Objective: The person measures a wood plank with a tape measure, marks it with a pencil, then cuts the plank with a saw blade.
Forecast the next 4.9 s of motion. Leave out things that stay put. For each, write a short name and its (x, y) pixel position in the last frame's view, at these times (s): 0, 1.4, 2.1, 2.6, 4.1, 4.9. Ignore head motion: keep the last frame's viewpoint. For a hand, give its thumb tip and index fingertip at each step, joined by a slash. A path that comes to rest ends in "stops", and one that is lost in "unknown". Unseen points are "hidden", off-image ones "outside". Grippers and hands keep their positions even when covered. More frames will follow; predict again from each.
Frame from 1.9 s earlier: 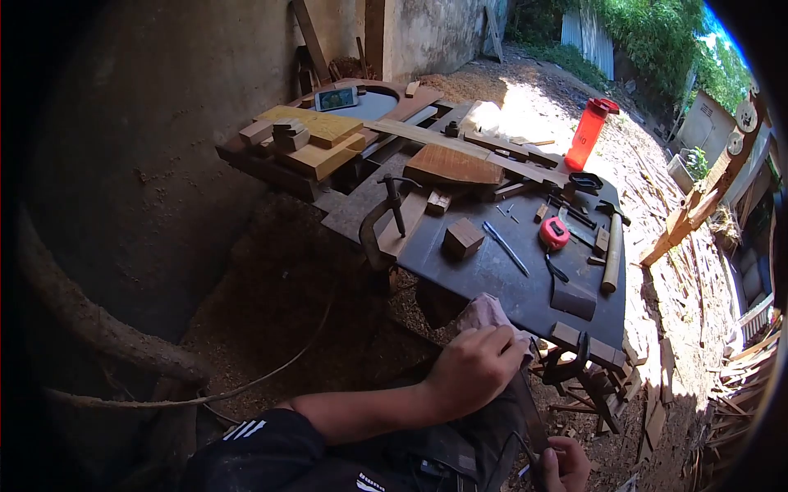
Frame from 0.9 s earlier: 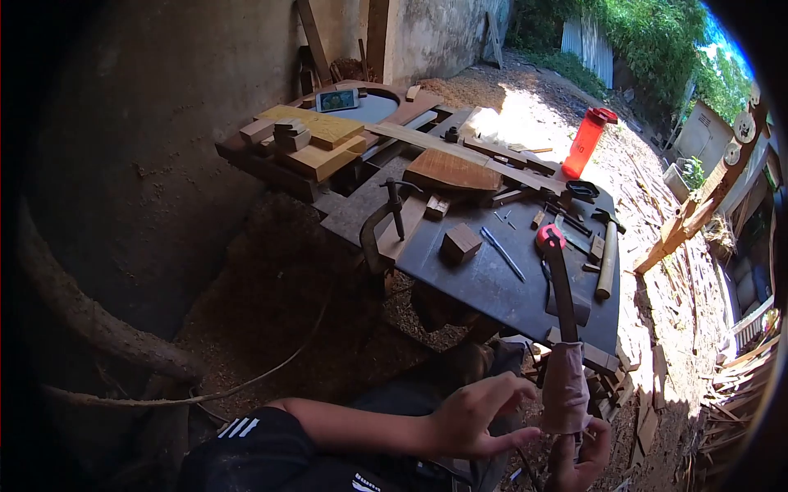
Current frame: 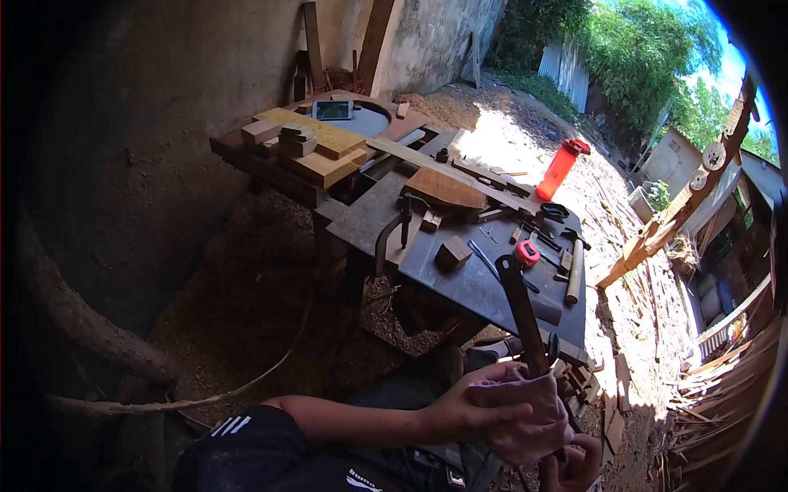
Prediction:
dark metal saw blade: (527, 335) (522, 305) (471, 289) (476, 282) (512, 306) (585, 352)
pale pink cloth rag: (527, 416) (554, 357) (516, 309) (530, 324) (533, 352) (577, 380)
left hand: (526, 411)/(535, 376) (550, 364)/(556, 351) (541, 305)/(535, 299) (554, 331)/(542, 307) (534, 354)/(535, 348) (570, 358)/(571, 347)
right hand: (548, 453)/(574, 430) (562, 383)/(574, 378) (540, 323)/(550, 308) (539, 355)/(557, 341) (526, 375)/(551, 350) (563, 406)/(585, 377)

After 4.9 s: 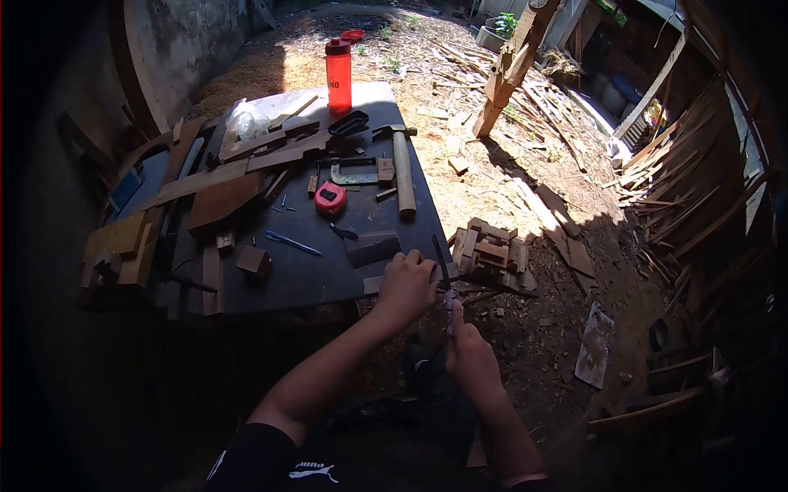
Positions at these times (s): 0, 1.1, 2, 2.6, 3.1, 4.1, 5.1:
dark metal saw blade: (445, 273) (440, 290) (447, 299) (447, 293) (445, 292) (442, 277) (443, 269)
pale pink cloth rag: (452, 307) (451, 322) (452, 335) (454, 335) (453, 326) (448, 311) (445, 297)
right hand: (451, 342)/(459, 301) (445, 343)/(447, 301) (456, 367)/(464, 327) (454, 362)/(461, 322) (450, 353)/(455, 312) (446, 344)/(454, 300) (449, 324)/(452, 285)

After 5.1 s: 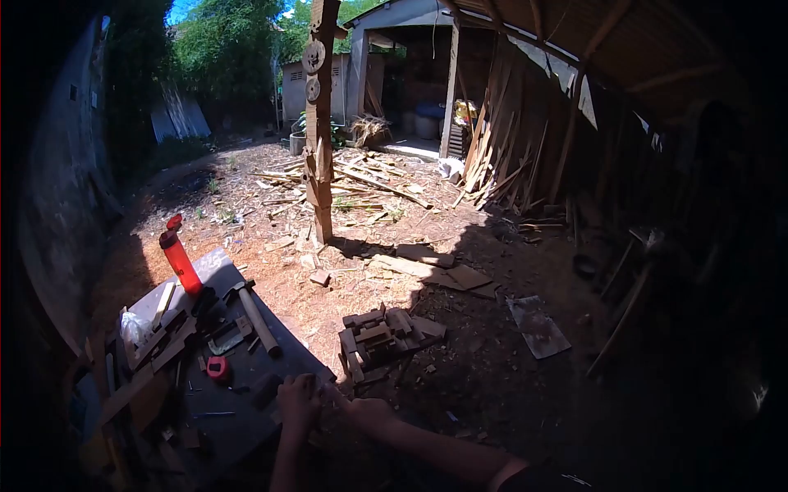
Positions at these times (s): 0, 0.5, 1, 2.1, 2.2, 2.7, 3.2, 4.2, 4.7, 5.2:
dark metal saw blade: (319, 376) (314, 379) (312, 372) (318, 383) (315, 375) (309, 371) (311, 371) (314, 373) (307, 364) (299, 362)
right hand: (354, 411)/(333, 384) (349, 414)/(330, 384) (350, 425)/(333, 385) (365, 428)/(339, 393) (358, 421)/(335, 386) (357, 416)/(330, 382) (350, 409)/(325, 376) stops

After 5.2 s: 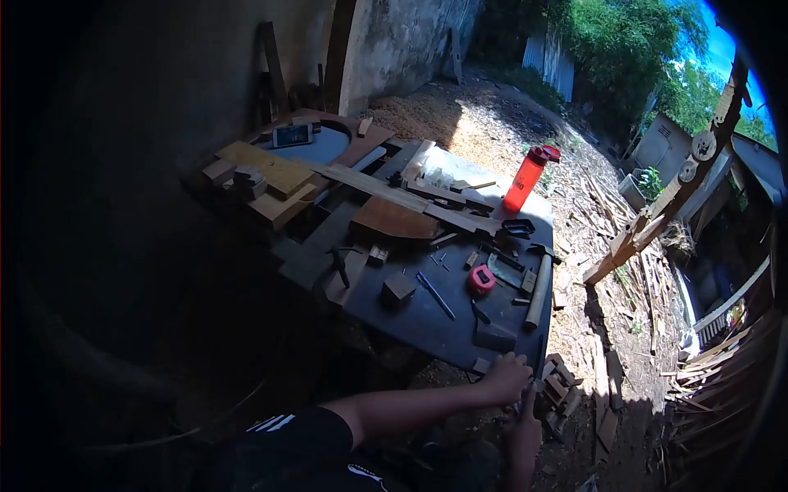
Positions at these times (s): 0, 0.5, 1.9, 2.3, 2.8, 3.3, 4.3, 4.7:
dark metal saw blade: (540, 359) (539, 359) (533, 375) (536, 373) (537, 370) (539, 374) (527, 394) (533, 387)
pale pink cloth rag: (526, 400) (529, 401) (521, 415) (519, 409) (522, 401) (528, 397) (519, 422) (521, 411)
right hand: (511, 419)/(537, 385) (511, 416)/(536, 382) (506, 436)/(531, 403) (507, 435)/(535, 400) (507, 430)/(534, 398) (511, 418)/(538, 392) (502, 443)/(528, 417) (504, 429)/(531, 405)

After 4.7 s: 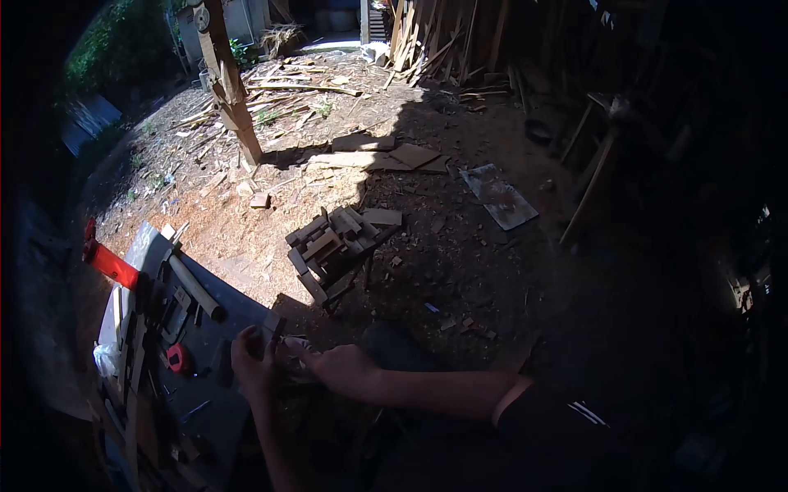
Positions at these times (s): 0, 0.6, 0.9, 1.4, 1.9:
dark metal saw blade: (268, 335) (286, 342) (257, 332) (252, 329) hidden
pale pink cloth rag: (297, 348) (316, 360) (280, 341) (274, 337) (294, 343)
left hand: (270, 346)/(253, 328) (268, 344)/(253, 330) (270, 344)/(253, 329) (254, 340)/(245, 322) (288, 321)/(290, 321)
right hand: (319, 366)/(291, 335) (337, 378)/(306, 345) (303, 358)/(274, 327) (297, 357)/(267, 326) (316, 359)/(282, 328)

